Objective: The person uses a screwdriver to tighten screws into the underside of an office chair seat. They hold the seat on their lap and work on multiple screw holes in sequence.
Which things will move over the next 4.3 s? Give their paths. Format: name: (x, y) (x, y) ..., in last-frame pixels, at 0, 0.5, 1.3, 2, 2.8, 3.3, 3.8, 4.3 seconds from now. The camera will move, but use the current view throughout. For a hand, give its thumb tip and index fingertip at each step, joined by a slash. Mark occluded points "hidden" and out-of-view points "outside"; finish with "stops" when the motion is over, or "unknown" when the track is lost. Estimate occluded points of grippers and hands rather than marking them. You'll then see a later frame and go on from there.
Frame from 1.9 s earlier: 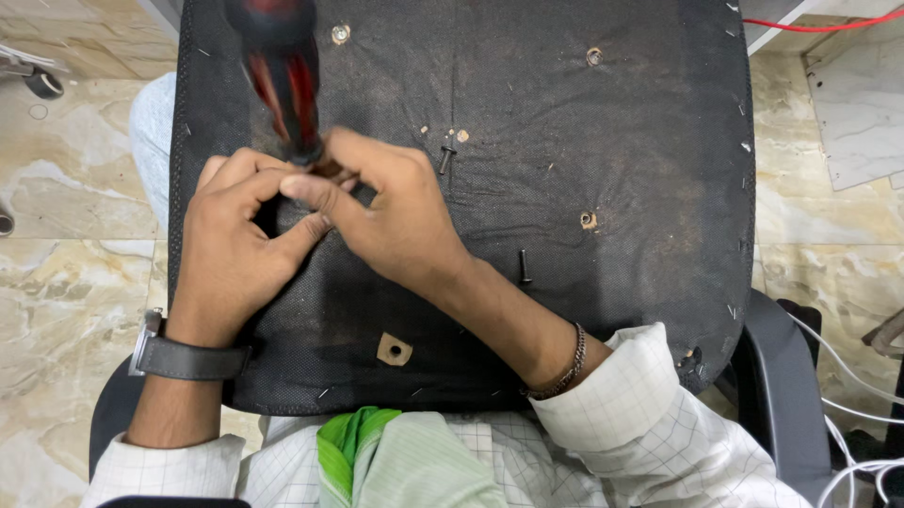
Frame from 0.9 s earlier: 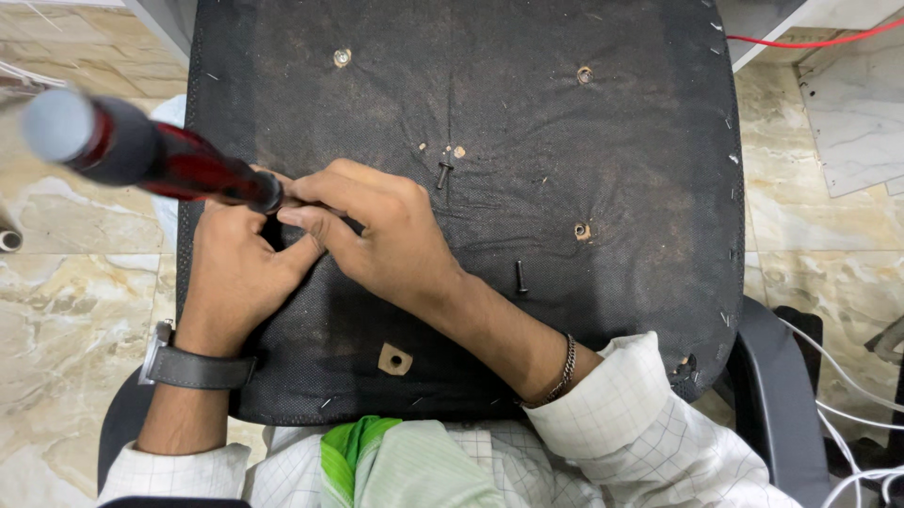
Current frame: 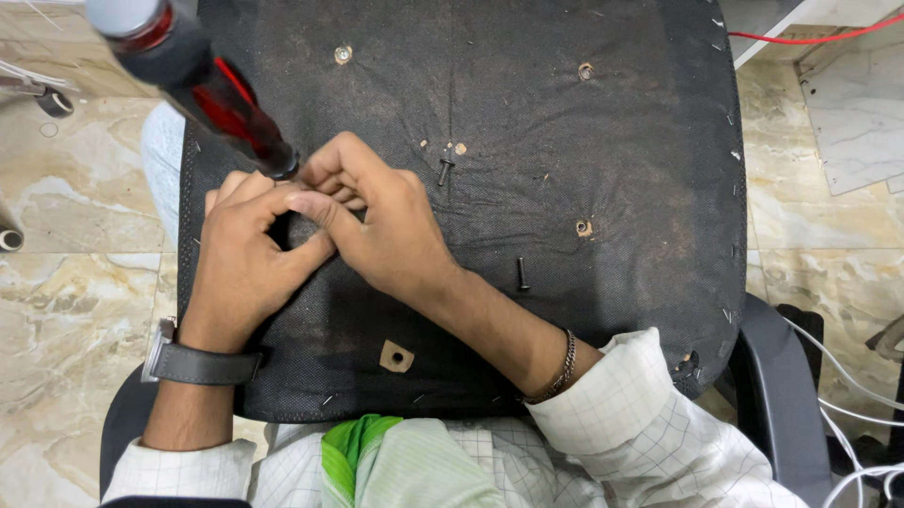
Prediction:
red and black screwdriver: (226, 102) (172, 87) (161, 137) (253, 117) (232, 95) (269, 92) (347, 41) (306, 52)
left hand: (333, 234)/(314, 203) (333, 226)/(311, 203) (327, 220)/(313, 205) (329, 223)/(311, 205) (329, 219)/(306, 208) (330, 222)/(292, 220) (327, 236)/(331, 209) (328, 205)/(312, 199)
right hand: (294, 195)/(309, 181) (291, 202)/(293, 183) (283, 211)/(299, 193) (289, 200)/(314, 197) (298, 193)/(297, 193) (300, 198)/(299, 201) (328, 156)/(333, 148) (322, 160)/(334, 153)

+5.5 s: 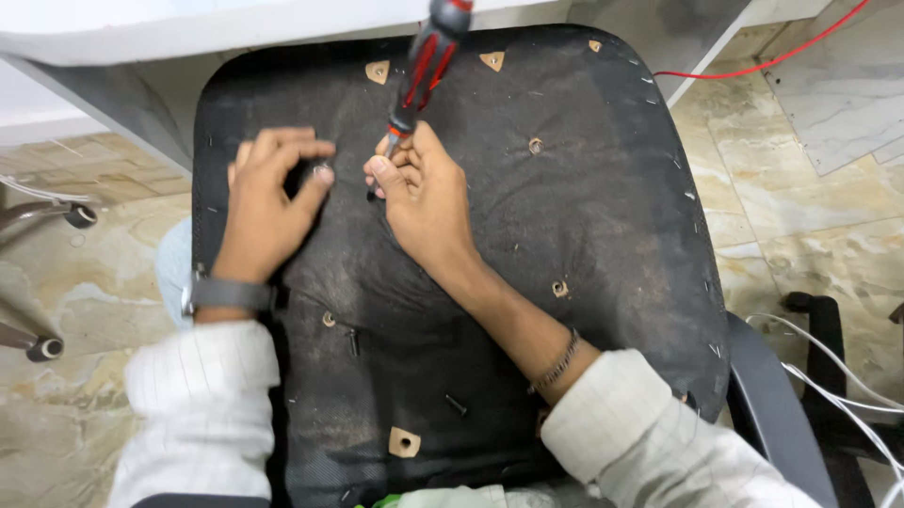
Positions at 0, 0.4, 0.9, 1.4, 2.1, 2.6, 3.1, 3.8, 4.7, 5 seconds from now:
red and black screwdriver: (425, 71) (331, 67) (320, 93) (320, 114) (274, 123) (264, 95) (275, 121) (262, 104) (293, 126) (304, 107)
left hand: (325, 176)/(326, 152) (327, 201)/(316, 173) (320, 196)/(306, 191) (314, 196)/(303, 188) (307, 192)/(296, 181) (313, 192)/(294, 184) (310, 195)/(298, 187) (313, 191)/(302, 186) (320, 185)/(304, 186) (312, 176)/(302, 179)
right hand: (375, 160)/(379, 152) (316, 147)/(314, 124) (304, 165)/(308, 152) (296, 169)/(303, 159) (286, 173)/(302, 172) (279, 162)/(297, 160) (284, 172)/(299, 164) (287, 167)/(283, 158) (290, 156)/(303, 153) (303, 164)/(296, 160)

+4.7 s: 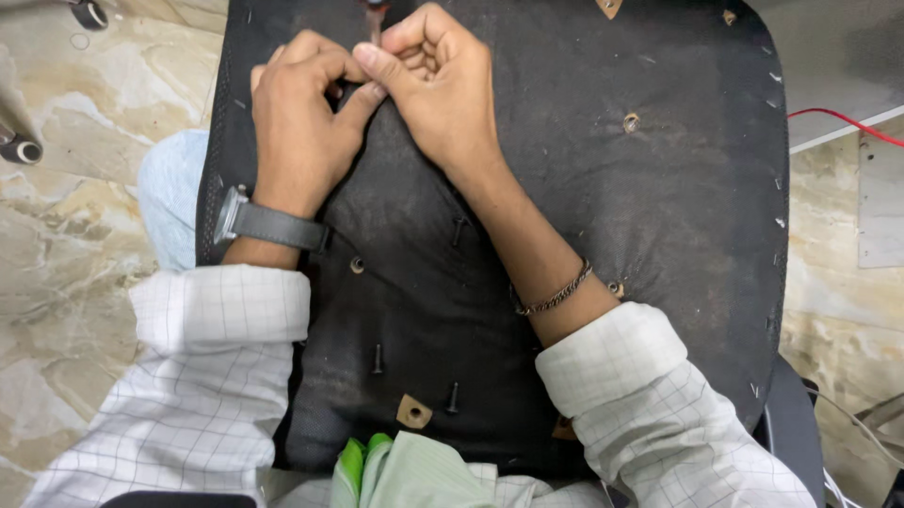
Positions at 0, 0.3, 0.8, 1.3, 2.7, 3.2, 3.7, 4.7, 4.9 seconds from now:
red and black screwdriver: (376, 8) outside (359, 6) outside outside outside outside outside outside
left hand: (381, 92)/(362, 89) (377, 79)/(363, 79) (376, 76)/(356, 85) (379, 83)/(365, 84) (393, 84)/(384, 74) (390, 78)/(363, 90) (380, 83)/(370, 65) (394, 82)/(368, 75) (385, 86)/(359, 75)
right hand: (362, 45)/(378, 46) (375, 60)/(367, 52) (361, 53)/(365, 50) (367, 55)/(367, 50) (382, 46)/(377, 30) (379, 41)/(375, 38) (410, 23)/(411, 9) (399, 23)/(402, 14) (388, 26)/(389, 21)

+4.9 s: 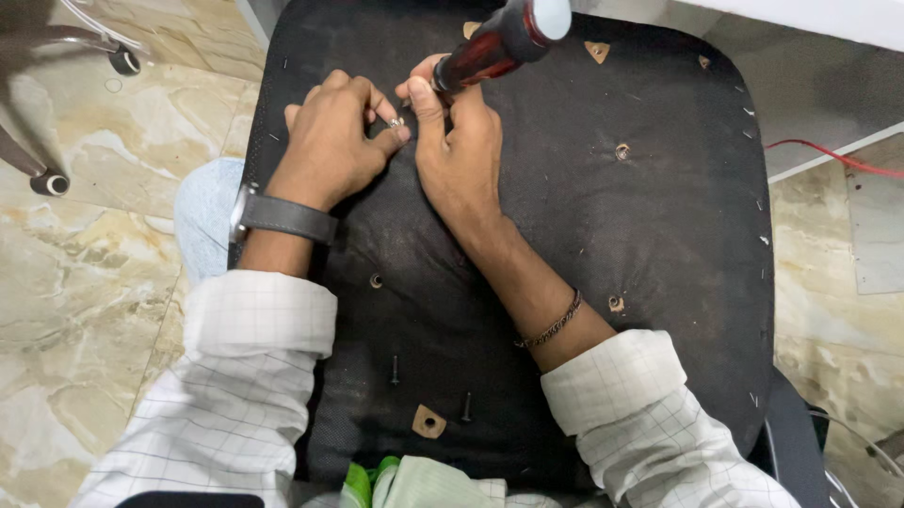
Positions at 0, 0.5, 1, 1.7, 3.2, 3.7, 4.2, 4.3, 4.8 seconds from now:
red and black screwdriver: (483, 56) (475, 34) (523, 37) (556, 84) (429, 72) (426, 75) (396, 77) (402, 79) (381, 79)
left hand: (405, 133)/(382, 122) (396, 141)/(395, 118) (449, 168)/(428, 101) (439, 171)/(411, 104) (397, 119)/(386, 120) (400, 123)/(380, 118) stops
right hand: (417, 81)/(417, 77) (417, 87)/(417, 90) (474, 84)/(474, 91) (494, 114)/(496, 117) (396, 98)/(400, 101) (389, 105)/(396, 98) (384, 104)/(411, 126) (385, 105)/(411, 126) (376, 106)/(391, 115)

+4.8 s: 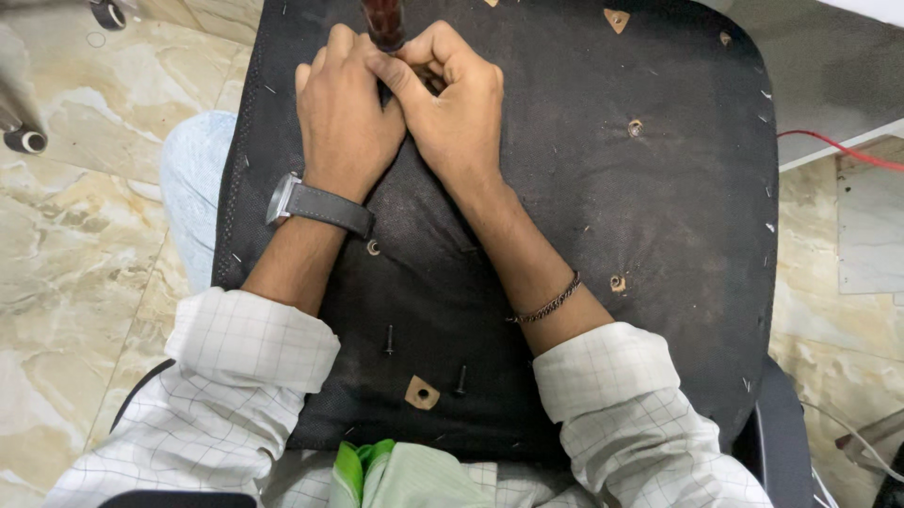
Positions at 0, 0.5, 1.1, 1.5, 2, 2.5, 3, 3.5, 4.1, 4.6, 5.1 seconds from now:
red and black screwdriver: (383, 20) (373, 19) (376, 20) (373, 9) outside outside outside outside outside outside outside
left hand: (398, 76)/(380, 66) (395, 70)/(379, 59) (391, 60)/(384, 50) (395, 60)/(383, 56) (397, 57)/(387, 50) (410, 51)/(388, 50) (412, 49)/(393, 45) (416, 49)/(392, 44) (422, 46)/(400, 32) (405, 39)/(387, 51) (413, 41)/(382, 65)
right hand: (376, 52)/(393, 63) (375, 45)/(391, 43) (380, 48)/(381, 50) (383, 44)/(394, 53) (385, 37)/(396, 37) (386, 46)/(395, 46) (398, 42)/(408, 43) (400, 37)/(398, 31) (412, 30)/(412, 27) (412, 16)/(442, 20) (415, 20)/(439, 23)

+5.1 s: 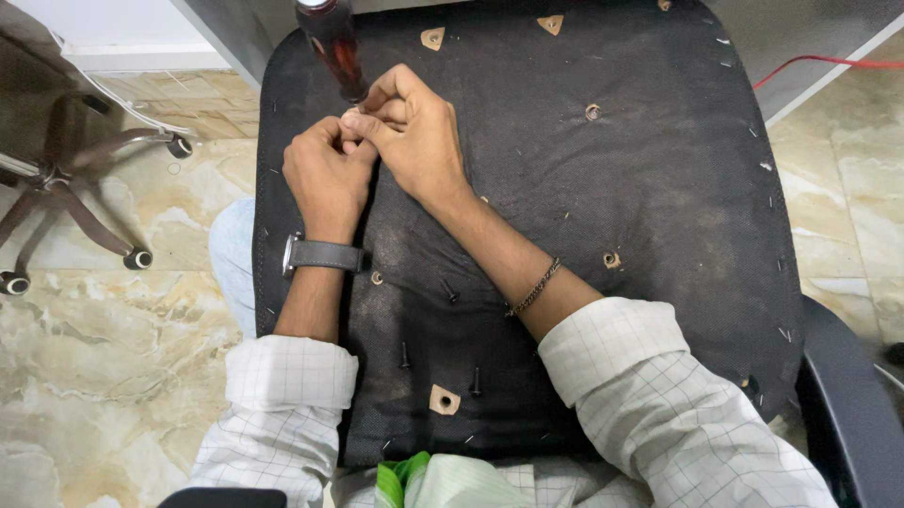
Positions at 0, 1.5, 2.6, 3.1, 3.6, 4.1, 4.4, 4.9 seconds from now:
red and black screwdriver: (339, 54) (382, 54) (361, 78) (326, 95) (337, 90) (348, 69) (352, 81) (354, 83)
left hand: (365, 126)/(350, 153) (369, 127)/(369, 109) (368, 125)/(367, 132) (360, 118)/(352, 124) (359, 117)/(350, 127) (360, 123)/(357, 121) (359, 122)/(343, 130) (360, 127)/(354, 127)
right hand: (352, 113)/(372, 107) (346, 109)/(366, 98) (342, 113)/(365, 93) (332, 126)/(354, 100) (332, 125)/(360, 82) (347, 114)/(369, 64) (344, 122)/(364, 110) (348, 121)/(363, 107)

